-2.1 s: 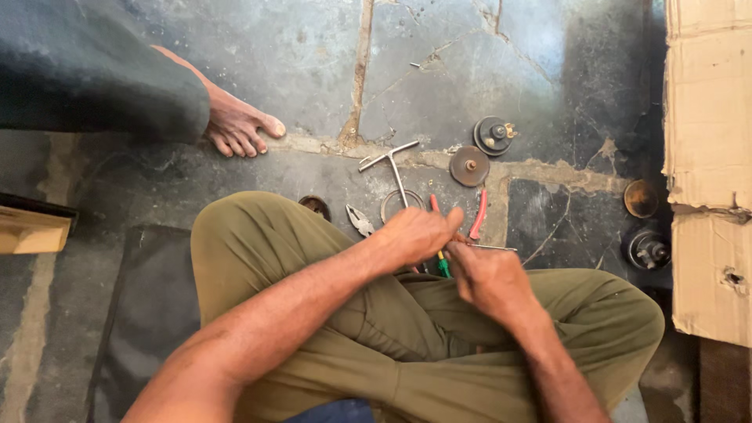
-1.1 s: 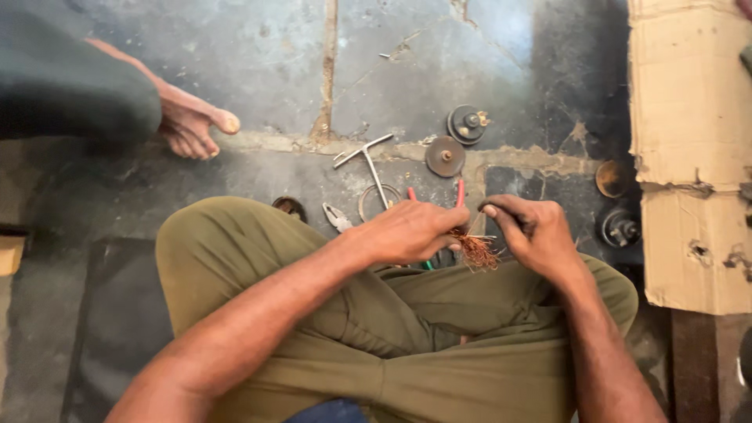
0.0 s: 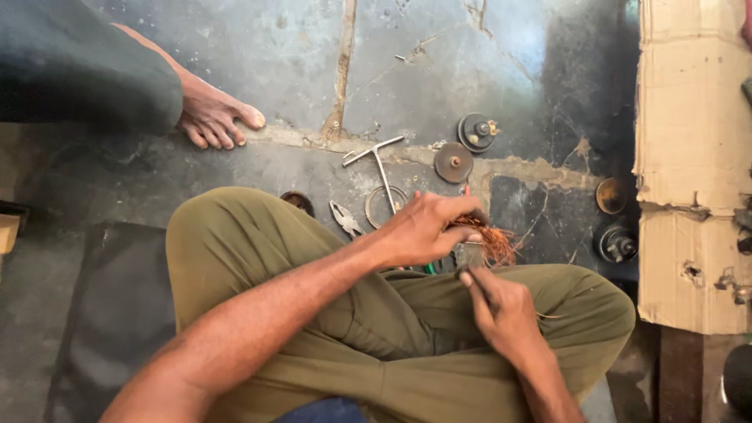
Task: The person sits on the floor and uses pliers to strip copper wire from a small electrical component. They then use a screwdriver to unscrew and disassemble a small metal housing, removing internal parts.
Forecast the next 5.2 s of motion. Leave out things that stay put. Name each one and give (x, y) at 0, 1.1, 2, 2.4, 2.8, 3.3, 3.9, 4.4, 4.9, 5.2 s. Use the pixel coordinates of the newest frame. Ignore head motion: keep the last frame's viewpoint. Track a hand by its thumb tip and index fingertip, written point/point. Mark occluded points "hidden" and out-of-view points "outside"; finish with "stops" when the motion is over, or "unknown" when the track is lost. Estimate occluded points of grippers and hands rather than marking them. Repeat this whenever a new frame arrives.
bundle of loose copper wire: (488, 239) (496, 240) (503, 257) (466, 208) (476, 187) (458, 190) (418, 184) (426, 185) (434, 187) (426, 192)
left hand: (476, 233)/(479, 216) (478, 237)/(494, 218) (489, 256)/(504, 240) (466, 210)/(476, 195) (444, 184)/(475, 166) (444, 207)/(448, 181) (412, 194)/(419, 176) (408, 187)/(411, 183) (427, 180)/(426, 169) (421, 174)/(421, 169)
right hand: (468, 280)/(470, 269) (481, 272)/(475, 267) (535, 249)/(530, 241) (493, 235)/(486, 218) (469, 211)/(456, 193) (468, 190)/(468, 173) (448, 210)/(464, 170) (452, 200)/(468, 162) (441, 184)/(435, 177) (435, 185)/(428, 179)

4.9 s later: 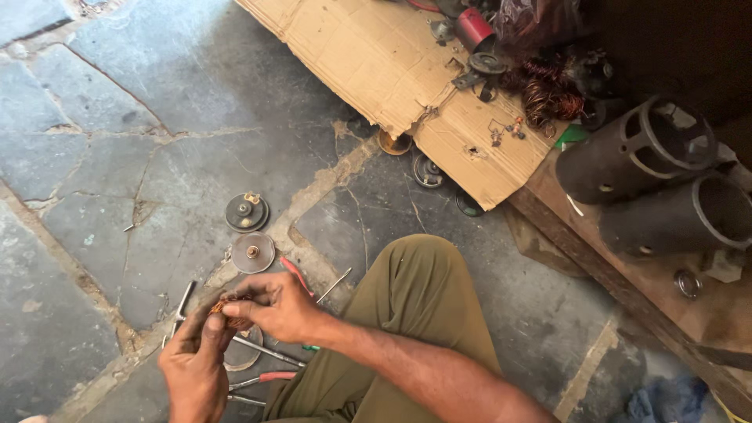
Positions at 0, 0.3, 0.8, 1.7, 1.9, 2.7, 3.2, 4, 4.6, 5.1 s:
bundle of loose copper wire: (231, 311) (232, 319) (217, 307) (216, 313) (214, 313) (216, 321) (220, 318) (407, 151) hidden hidden
round metal housing with orange interior and bracket: hidden hidden hidden hidden hidden (459, 118) (474, 63) (461, 67) stops
bunch of dark copper coils: (548, 96) (548, 96) (548, 96) (548, 96) (548, 96) (548, 96) (548, 96) (548, 96) (548, 96) (540, 80)
left hand: (215, 319)/(217, 298) (211, 314)/(214, 303) (217, 305)/(224, 294) (213, 308)/(217, 304) (212, 307)/(217, 303) (215, 307)/(222, 303) (224, 309)/(229, 303) (275, 345)/(229, 312) (266, 325)/(240, 292) (257, 326)/(231, 293)
right hand: (230, 309)/(224, 304) (230, 310)/(223, 309) (231, 317)/(212, 289) (600, 95)/(607, 77) (624, 72)/(635, 46) (484, 86)/(477, 81) (489, 86)/(505, 61) (414, 161)/(399, 163) (597, 43)/(626, 45) (533, 113)/(568, 54)

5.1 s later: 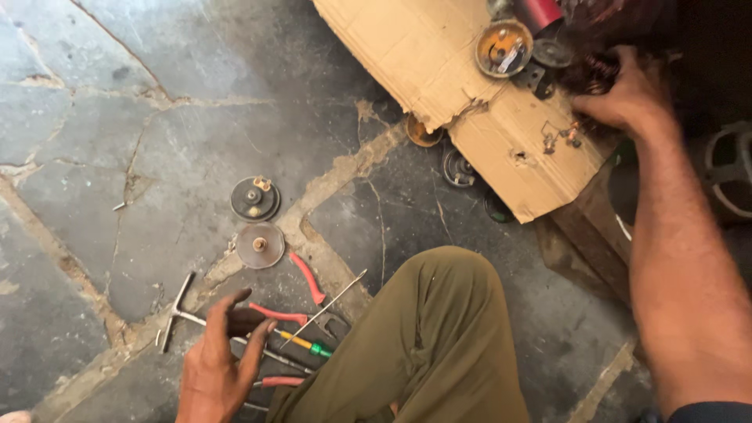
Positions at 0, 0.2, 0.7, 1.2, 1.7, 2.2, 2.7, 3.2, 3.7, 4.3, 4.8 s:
round metal housing with orange interior and bracket: (504, 48) (504, 48) (504, 48) (504, 48) (504, 48) (504, 48) (504, 48) (506, 60) (372, 147) (125, 320) (81, 317)
small reddish copper coil: hidden hidden (627, 121) (627, 121) (670, 104) hidden hidden hidden hidden hidden hidden
left hand: (267, 327)/(241, 291) (266, 330)/(243, 295) (268, 328)/(247, 295) (269, 330)/(250, 299) (266, 334)/(252, 303) (263, 333)/(251, 305) (263, 333)/(251, 308) (264, 338)/(252, 315) (168, 303)/(192, 288) (67, 341)/(110, 301) (8, 347)/(36, 299)
right hand: (577, 110)/(626, 45) (572, 110)/(610, 38) (633, 108)/(662, 53) (605, 118)/(648, 93) (643, 120)/(663, 85) (557, 113)/(583, 60) (648, 87)/(683, 57) (519, 65)/(537, 36) (395, 140)/(395, 117) (295, 310)/(290, 300) (338, 285)/(341, 286)

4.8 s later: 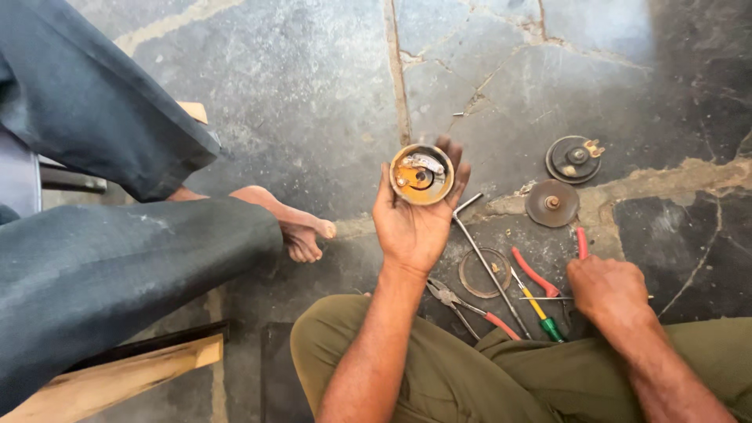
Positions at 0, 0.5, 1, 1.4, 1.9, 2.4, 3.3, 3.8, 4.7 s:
round metal housing with orange interior and bracket: (422, 174) (416, 163) (427, 189) (465, 193) (481, 221) (474, 229) stops
green and yellow screwdriver: (539, 314) (539, 314) (539, 314) (511, 295) (563, 261) (512, 252) (517, 268) stops
thin metal rod: (566, 298) (558, 265) (535, 275) (539, 284) stops
left hand: (384, 168)/(419, 145) (376, 163)/(400, 134) (417, 175)/(429, 163) (493, 219)/(457, 175) (494, 246)/(478, 209) (489, 240)/(471, 217) (484, 238)/(476, 218) stops
right hand: (585, 280)/(584, 282) (579, 278)/(584, 273) (551, 267)/(561, 263) (526, 321)/(526, 313) (565, 267)/(563, 252) (516, 269)/(513, 247) (524, 274)/(509, 263) (523, 281)/(516, 260) (522, 280)/(513, 269)

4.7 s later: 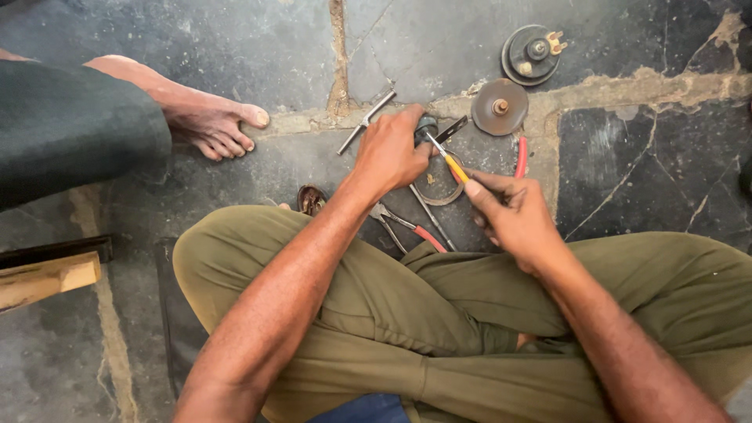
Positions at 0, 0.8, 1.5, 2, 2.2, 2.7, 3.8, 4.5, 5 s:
green and yellow screwdriver: (464, 179) (462, 176) (467, 176) (466, 174) (458, 176) (459, 176) (492, 138) (476, 168) (465, 161)
left hand: (428, 145)/(420, 119) (426, 143)/(419, 122) (430, 138)/(425, 114) (426, 139)/(424, 112) (426, 135)/(420, 114) (429, 143)/(419, 116) (445, 146)/(434, 112) (442, 142)/(430, 106) (439, 136)/(427, 103)
right hand: (467, 187)/(459, 175) (469, 203)/(464, 166) (474, 185)/(461, 164) (475, 216)/(459, 160) (468, 207)/(454, 159) (452, 183)/(449, 152) (495, 156)/(501, 126) (485, 173)/(478, 161) (478, 198)/(474, 158)

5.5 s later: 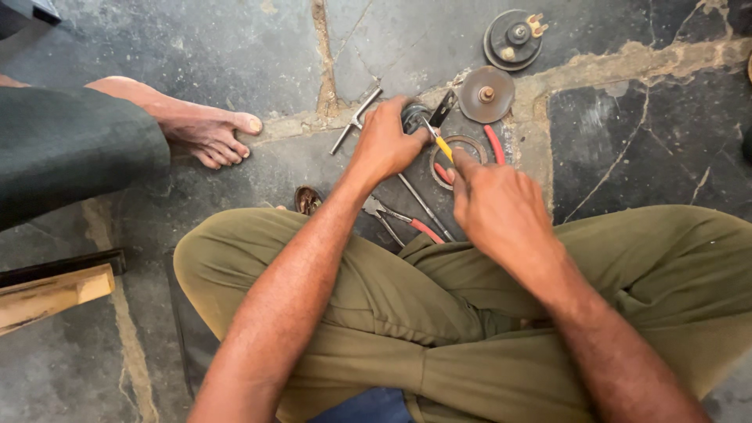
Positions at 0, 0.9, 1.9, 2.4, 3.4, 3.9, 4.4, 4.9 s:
green and yellow screwdriver: (452, 159) (458, 160) (458, 171) (454, 168) (455, 170) (450, 176) (514, 91) (469, 124)
left hand: (427, 132)/(417, 105) (427, 140)/(420, 103) (424, 146)/(419, 109) (427, 145)/(420, 107) (423, 144)/(413, 108) (415, 136)/(414, 103) (426, 135)/(414, 104) (419, 111)/(414, 92)
right hand: (460, 179)/(458, 161) (467, 183)/(460, 154) (468, 170)/(457, 181) (461, 193)/(462, 162) (455, 179)/(460, 161) (453, 166)/(433, 177) (512, 107)/(500, 92) (471, 134)/(479, 112)

